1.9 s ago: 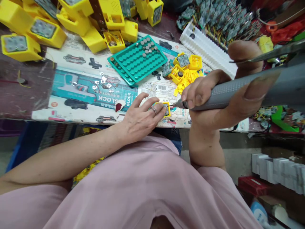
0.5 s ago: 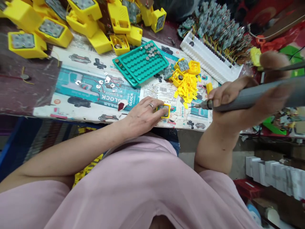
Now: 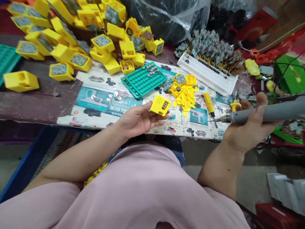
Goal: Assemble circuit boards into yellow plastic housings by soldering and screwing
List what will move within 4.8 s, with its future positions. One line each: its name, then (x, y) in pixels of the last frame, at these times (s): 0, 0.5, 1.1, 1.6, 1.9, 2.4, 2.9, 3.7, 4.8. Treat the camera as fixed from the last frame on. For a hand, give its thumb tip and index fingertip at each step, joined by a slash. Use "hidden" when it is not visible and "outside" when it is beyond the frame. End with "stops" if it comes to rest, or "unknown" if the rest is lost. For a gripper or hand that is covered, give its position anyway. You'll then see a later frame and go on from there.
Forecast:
yellow plastic housing: (161, 106) (160, 116) (147, 111) (142, 107) (142, 108) (155, 121) (156, 123) (149, 117) (153, 118)
small yellow battery cover: hidden hidden (179, 99) (163, 121) (163, 124) (162, 126) (161, 124) (175, 116) (158, 118)
left hand: (155, 101)/(164, 104) (155, 113)/(162, 111) (142, 105)/(153, 107) (142, 106)/(147, 102) (142, 107)/(146, 103) (157, 121)/(159, 115) (157, 123)/(161, 115) (152, 116)/(151, 108) (155, 118)/(155, 108)

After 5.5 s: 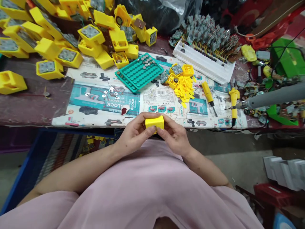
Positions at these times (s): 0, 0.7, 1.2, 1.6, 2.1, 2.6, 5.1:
grey electric screwdriver: (275, 97) (275, 97) (275, 97) (275, 97) (275, 97) (258, 122) (178, 54)
yellow plastic housing: (154, 123) (152, 113) (150, 108) (150, 107) (149, 105) (149, 105) (150, 108)
left hand: (159, 126)/(159, 118) (154, 114)/(155, 105) (152, 107)/(152, 100) (166, 108)/(162, 114) (163, 113)/(158, 117) (158, 119)/(154, 120) (150, 114)/(151, 95)
right hand: (157, 130)/(155, 112) (165, 103)/(164, 103) (168, 104)/(169, 104) (162, 104)/(162, 108) (275, 110)/outside (230, 133)/(262, 85) (149, 80)/(147, 95)

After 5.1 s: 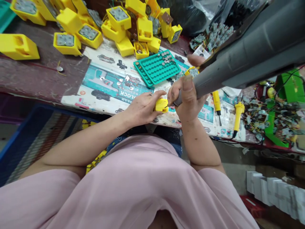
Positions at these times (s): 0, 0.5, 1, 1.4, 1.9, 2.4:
grey electric screwdriver: (243, 60) (298, 107) (298, 137) stops
yellow plastic housing: (162, 106) (159, 93) (156, 100) (153, 104) (149, 102) (147, 103)
left hand: (160, 112)/(165, 93) (151, 84)/(167, 90) (149, 86)/(165, 99) (148, 96)/(165, 104) (144, 96)/(166, 106) (138, 93)/(157, 114)
right hand: (184, 78)/(169, 92) (275, 98)/(282, 79) (178, 126)/(188, 107) (155, 111)/(153, 92) (150, 114)/(149, 89) (148, 111)/(144, 88)

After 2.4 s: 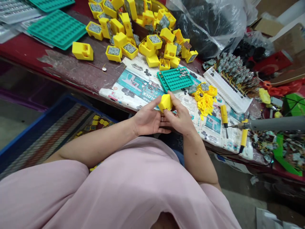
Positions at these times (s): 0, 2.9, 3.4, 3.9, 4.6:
grey electric screwdriver: (279, 125) (274, 128) (267, 122) (263, 123) (258, 115)
yellow plastic housing: (114, 54) (176, 115) (177, 115) (174, 108) (181, 115)
small square circuit board: (114, 51) (177, 115) (177, 115) (174, 107) (182, 114)
left hand: (159, 94)/(173, 113) (174, 122)/(181, 103) (174, 122)/(181, 104) (178, 117)/(177, 96) (182, 123)/(188, 101)
right hand: (164, 110)/(164, 91) (298, 132)/(303, 109) (303, 123)/outside (272, 121)/(264, 95) (255, 109)/(247, 87)

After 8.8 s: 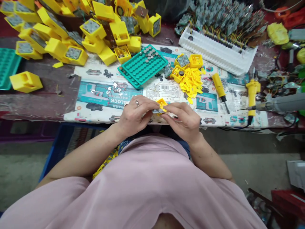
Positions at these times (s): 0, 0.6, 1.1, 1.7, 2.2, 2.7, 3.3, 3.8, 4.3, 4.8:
yellow plastic housing: (162, 105) (161, 105) (160, 108) (152, 113) (147, 115) (145, 116) (147, 113) (149, 113) stops
small square circuit board: (159, 111) (159, 109) (153, 104) (146, 106) (140, 106) (146, 107) (159, 116) (160, 113) (160, 112) (156, 108)
left hand: (151, 110)/(159, 109) (155, 112)/(160, 108) (149, 106)/(152, 102) (140, 107)/(144, 106) (135, 106)/(140, 103) (142, 112)/(144, 97) (144, 117)/(149, 98) (145, 118)/(149, 107) (146, 119)/(151, 115) (146, 119)/(150, 114)
right hand: (162, 116)/(159, 111) (163, 113)/(160, 111) (165, 114)/(165, 90) (147, 124)/(151, 97) (143, 127)/(150, 97) (153, 115)/(150, 101) (156, 124)/(153, 105) (159, 121)/(154, 107) (157, 121)/(155, 104) (154, 117)/(152, 99)

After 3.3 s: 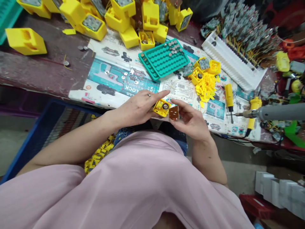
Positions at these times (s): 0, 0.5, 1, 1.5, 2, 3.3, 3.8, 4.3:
small square circuit board: (174, 113) (177, 111) (176, 110) (173, 105) (172, 105) (164, 106) stops
left hand: (156, 112)/(168, 93) (156, 112)/(165, 102) (159, 114)/(167, 110) (159, 114)/(164, 110) (159, 113)/(165, 108) (160, 114)/(162, 94) (161, 115)/(164, 87) (161, 115)/(164, 86)
right hand: (170, 121)/(170, 102) (173, 118)/(172, 104) (171, 118)/(173, 100) (168, 113)/(171, 95) (169, 114)/(172, 94) (163, 113)/(164, 107) stops

